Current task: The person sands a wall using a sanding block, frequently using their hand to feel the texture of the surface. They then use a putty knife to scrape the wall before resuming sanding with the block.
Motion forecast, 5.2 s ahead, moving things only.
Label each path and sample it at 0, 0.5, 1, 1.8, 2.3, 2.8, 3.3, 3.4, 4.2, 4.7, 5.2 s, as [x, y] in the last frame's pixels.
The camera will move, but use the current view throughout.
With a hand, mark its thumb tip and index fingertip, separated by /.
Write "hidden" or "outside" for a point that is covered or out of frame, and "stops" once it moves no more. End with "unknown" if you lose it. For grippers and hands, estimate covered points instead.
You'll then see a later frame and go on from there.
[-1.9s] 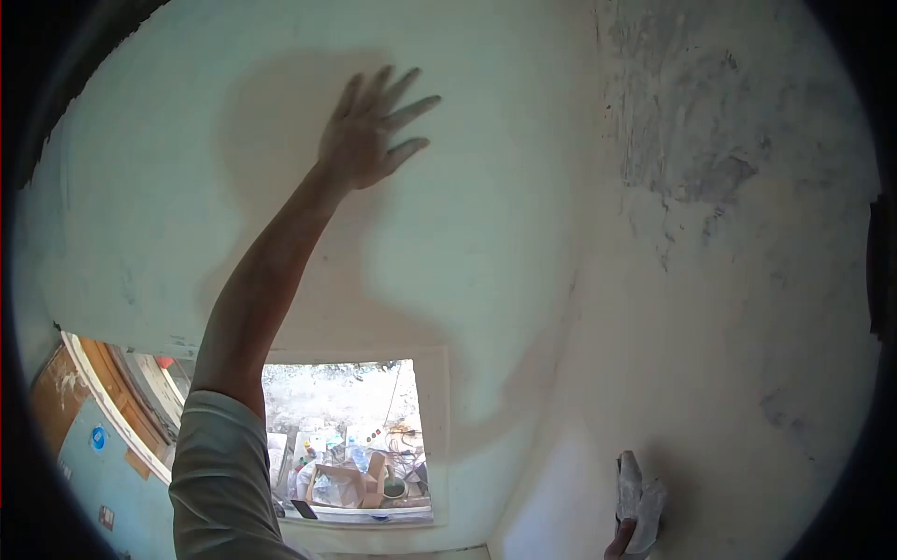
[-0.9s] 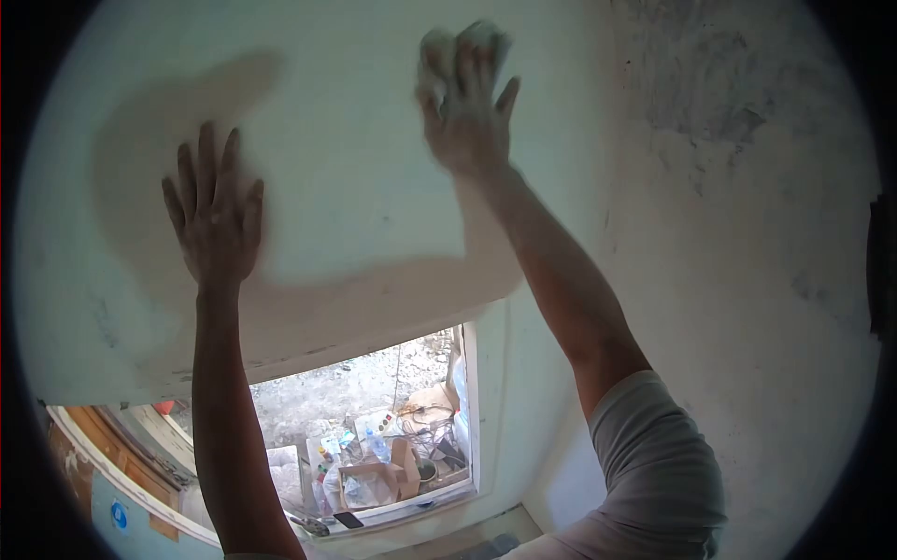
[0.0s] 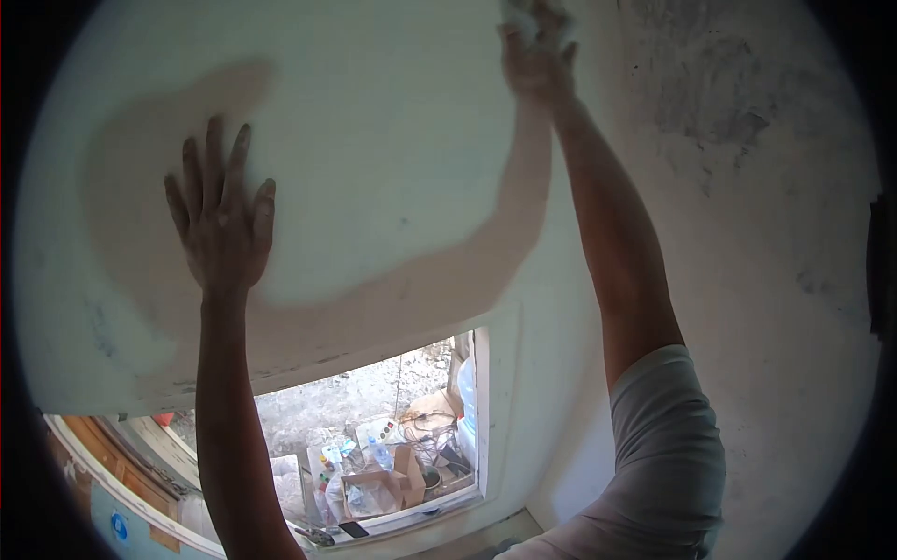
folded grey-white sandpaper: [534, 20] [505, 63] [512, 59] [514, 83] [515, 76] [515, 71] [514, 62] [515, 105] outside outside outside
right hand: [481, 45]/[508, 8] [475, 105]/[491, 56] [483, 93]/[494, 47] [486, 133]/[503, 85] [488, 102]/[509, 60] [493, 98]/[510, 55] [488, 92]/[507, 48] [487, 139]/[504, 90] outside outside outside

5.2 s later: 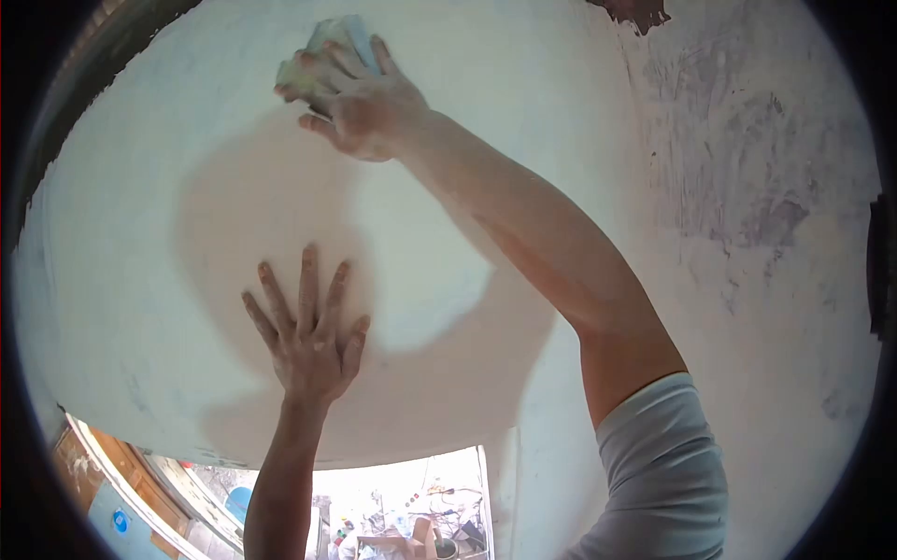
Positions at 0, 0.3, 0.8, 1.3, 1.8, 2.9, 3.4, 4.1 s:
folded grey-white sandpaper: [328, 60] outside outside outside [579, 1] [602, 64] [615, 270] [611, 374]
left hand: [358, 314]/[336, 265] [358, 324]/[345, 274] [331, 335]/[312, 289] [328, 327]/[303, 280] [272, 318]/[242, 274] stops
right hand: [320, 104]/[314, 65] [468, 7]/outside [306, 13]/outside outside outside [582, 64]/[591, 37] [593, 291]/[600, 252] [584, 395]/[589, 365]

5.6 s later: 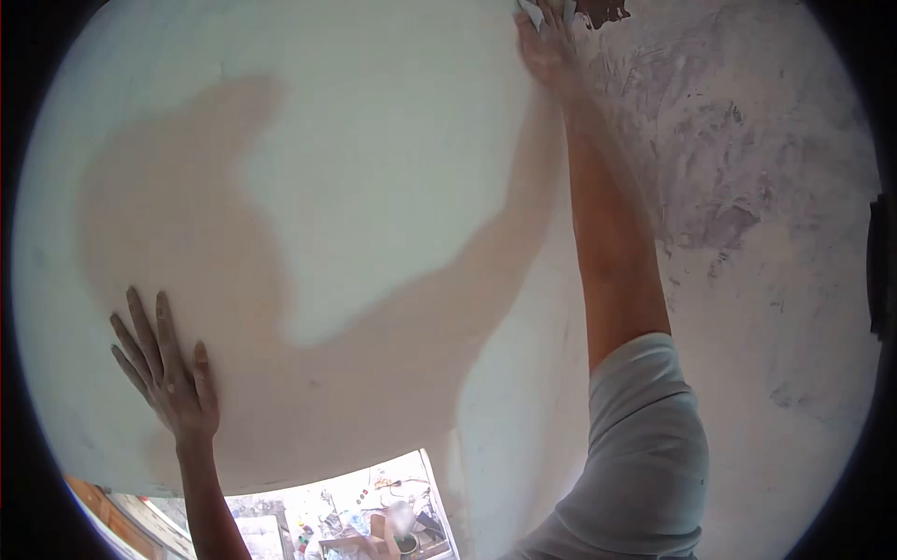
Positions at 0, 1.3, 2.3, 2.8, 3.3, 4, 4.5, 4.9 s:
folded grey-white sandpaper: [547, 13] [408, 160] [407, 24] [444, 4] outside outside [500, 6] [393, 18]
right hand: [520, 19]/outside [401, 224]/[380, 179] [345, 48]/[340, 6] [382, 6]/outside outside outside outside [358, 65]/[349, 26]

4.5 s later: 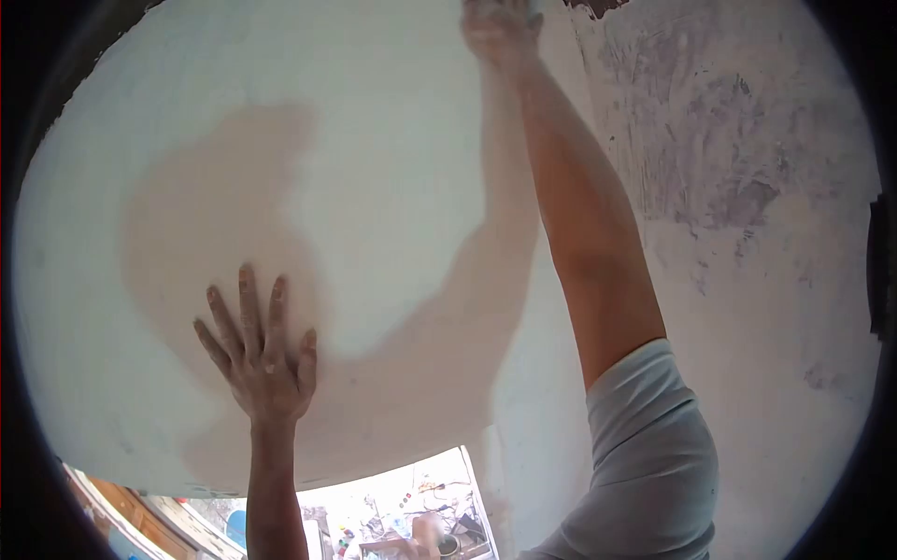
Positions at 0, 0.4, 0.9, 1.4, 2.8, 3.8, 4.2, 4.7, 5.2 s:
folded grey-white sandpaper: [502, 8] [401, 33] [430, 131] [445, 163] [435, 271] [527, 116] [554, 74] [521, 132] [509, 192]
right hand: [453, 8]/outside [374, 80]/[361, 45] [404, 176]/[400, 123] [416, 203]/[416, 148] [404, 320]/[401, 264] [428, 19]/outside [493, 70]/[504, 40] [460, 176]/[460, 138] [493, 250]/[498, 211]

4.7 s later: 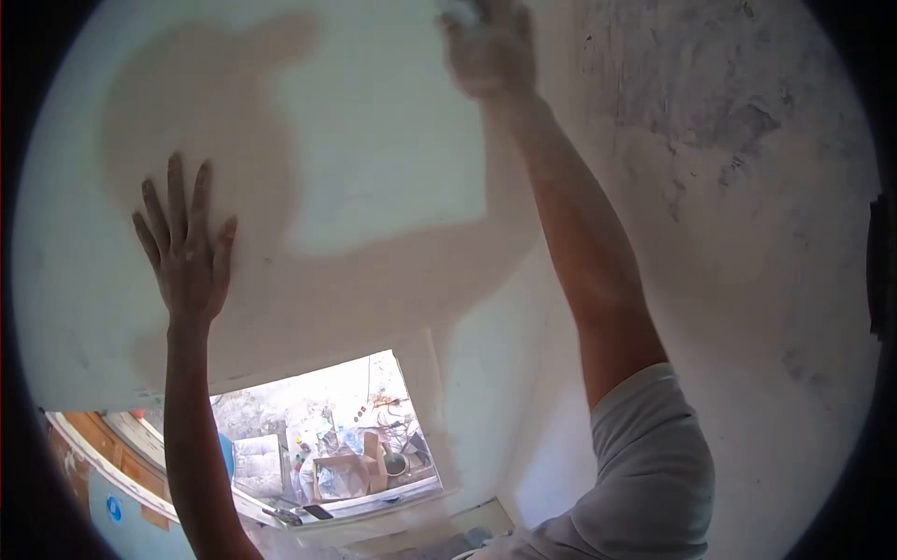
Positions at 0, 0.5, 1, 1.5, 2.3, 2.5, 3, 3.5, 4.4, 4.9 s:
folded grey-white sandpaper: [479, 8] [459, 67] [459, 57] [466, 10] [490, 121] [491, 106] [495, 68] [505, 188] [512, 157] [515, 124]
left hand: [227, 215]/[205, 165] [240, 178]/[225, 127] [241, 180]/[226, 131] [237, 181]/[223, 131] [241, 184]/[226, 136] [241, 185]/[225, 137] [241, 185]/[227, 136] [239, 187]/[224, 138] [243, 190]/[229, 138] [244, 192]/[226, 137]
right hand: [405, 48]/[412, 12] [436, 127]/[445, 86] [427, 102]/[430, 62] [410, 25]/outside [439, 143]/[439, 91] [440, 18]/outside [440, 74]/[463, 21] [455, 196]/[485, 144] [460, 167]/[488, 117] [464, 140]/[488, 94]

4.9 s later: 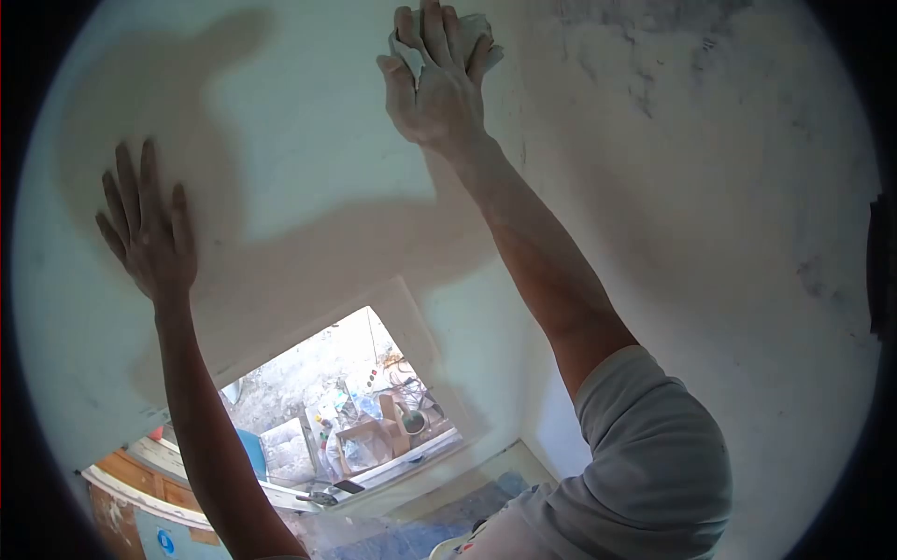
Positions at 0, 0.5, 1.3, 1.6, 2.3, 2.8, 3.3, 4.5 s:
folded grey-white sandpaper: [443, 42] [453, 76] [412, 25] [411, 25] [426, 57] outside [320, 14] [437, 22]
right hand: [389, 70]/[407, 19] [396, 94]/[414, 44] [353, 59]/[367, 4] [363, 69]/[372, 14] [375, 79]/[377, 29] [355, 21]/outside [308, 48]/[291, 3] [363, 51]/outside

